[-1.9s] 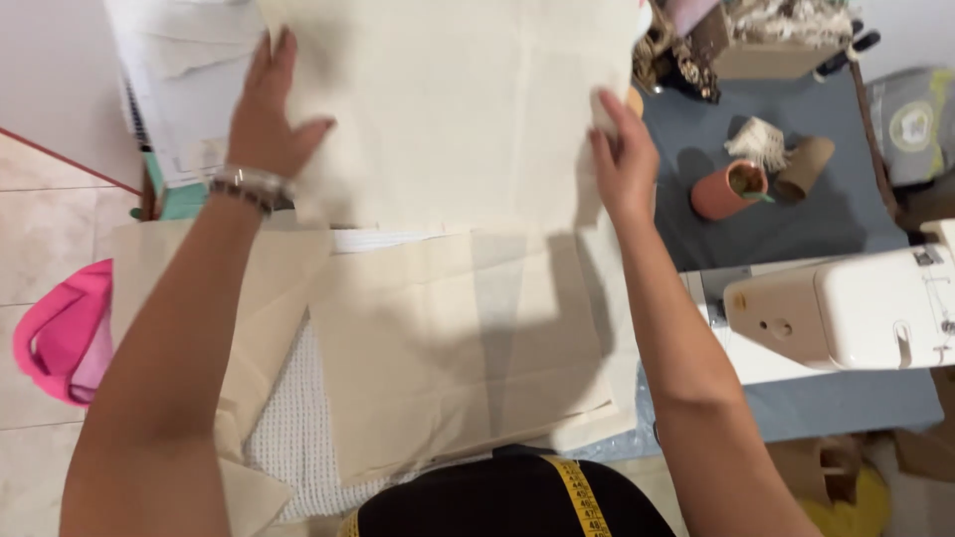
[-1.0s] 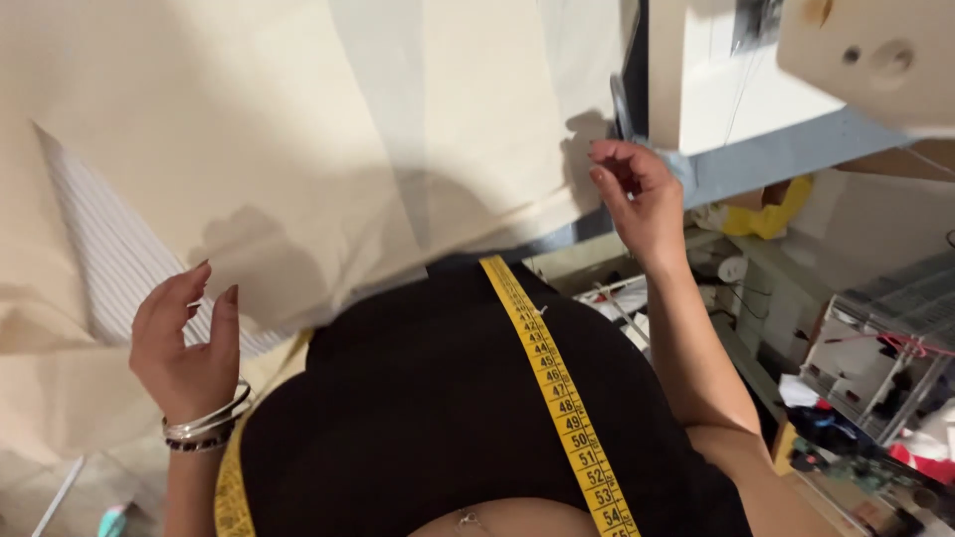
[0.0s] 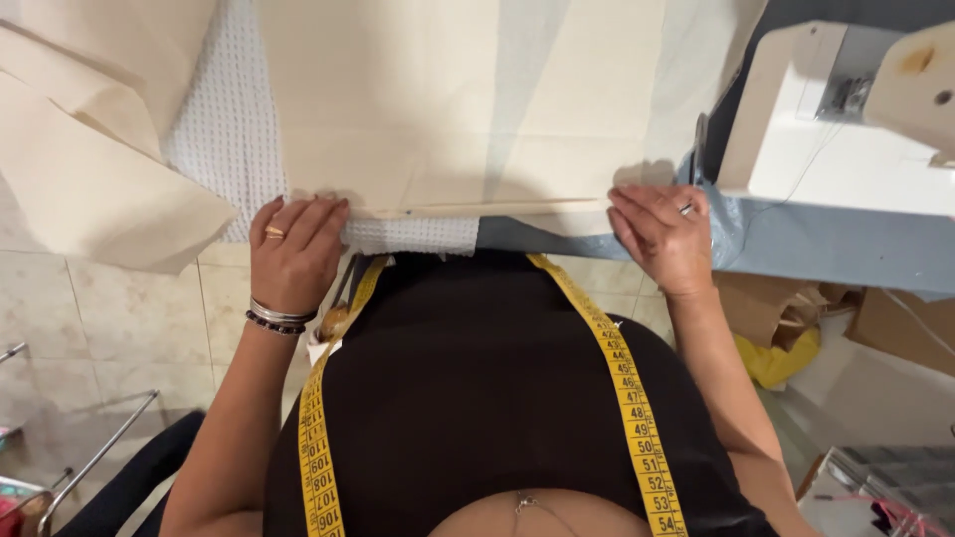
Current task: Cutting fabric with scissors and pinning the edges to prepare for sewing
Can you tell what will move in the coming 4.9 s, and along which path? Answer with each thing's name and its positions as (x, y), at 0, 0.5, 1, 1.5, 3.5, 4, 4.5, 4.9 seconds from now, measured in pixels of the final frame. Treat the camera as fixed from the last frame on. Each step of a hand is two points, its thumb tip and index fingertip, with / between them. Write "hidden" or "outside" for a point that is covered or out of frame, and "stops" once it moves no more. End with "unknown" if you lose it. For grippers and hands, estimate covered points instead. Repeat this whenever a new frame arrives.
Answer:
cream fabric rectangle with folded hem: (460, 90) (461, 68) (459, 54) (473, 82) outside hidden hidden hidden
narrow cream fabric piece: (675, 90) (675, 90) (675, 90) (675, 90) (675, 90) (675, 90) (675, 90) (611, 96)
metal scissors: (698, 161) (698, 161) (698, 161) (698, 161) hidden (693, 209) (679, 208) (691, 194)
left hand: (339, 222)/(349, 208) (340, 226)/(348, 213) (314, 211)/(320, 204) (346, 259)/(353, 252) unknown
right hand: (609, 213)/(610, 203) (610, 214)/(609, 210) (641, 182)/(640, 169) (680, 195)/(678, 186) outside (691, 247)/(718, 222) (683, 247)/(715, 228) (656, 227)/(674, 207)

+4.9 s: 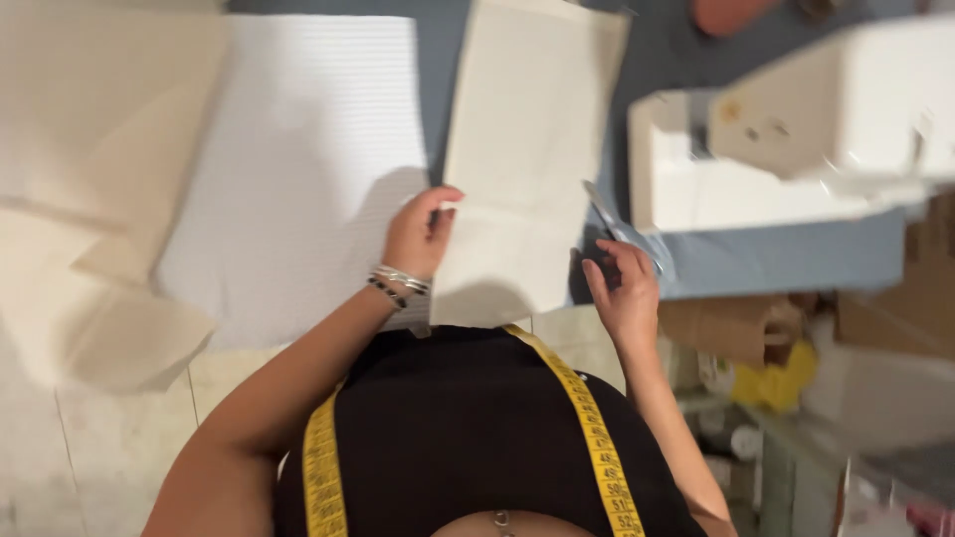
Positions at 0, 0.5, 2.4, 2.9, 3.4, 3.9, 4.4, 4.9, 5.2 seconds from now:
narrow cream fabric piece: (519, 164) (443, 190) (435, 131) (366, 189) (353, 189) (355, 196) (362, 209) stops
left hand: (450, 209)/(462, 193) (389, 244)/(393, 213) (209, 75)/(228, 150) (306, 248)/(317, 262) (457, 214)/(448, 169) (458, 206)/(448, 161) (470, 300)/(476, 258) (463, 313)/(466, 309) (461, 292)/(469, 275)
right hand: (588, 264)/(598, 244) (540, 205)/(552, 177) (664, 157)/(623, 155) (479, 254)/(469, 257) (467, 253)/(472, 245) (469, 272)/(476, 266) (483, 284)/(491, 270) (649, 283)/(655, 267) (641, 286)/(653, 250)

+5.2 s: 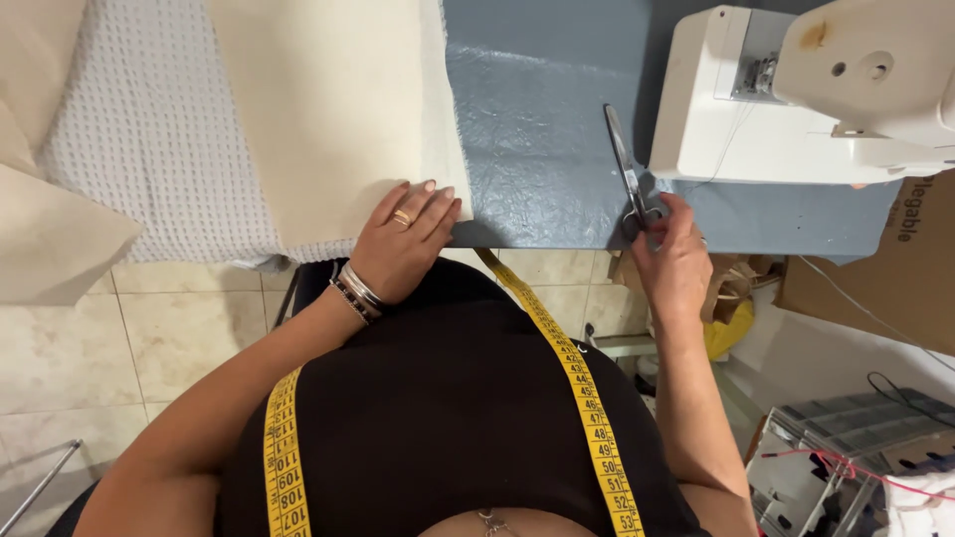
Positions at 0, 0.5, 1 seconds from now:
metal scissors: (630, 179) (595, 217) (516, 288)
right hand: (640, 239)/(661, 201) (569, 260)/(576, 253) (508, 314)/(512, 326)

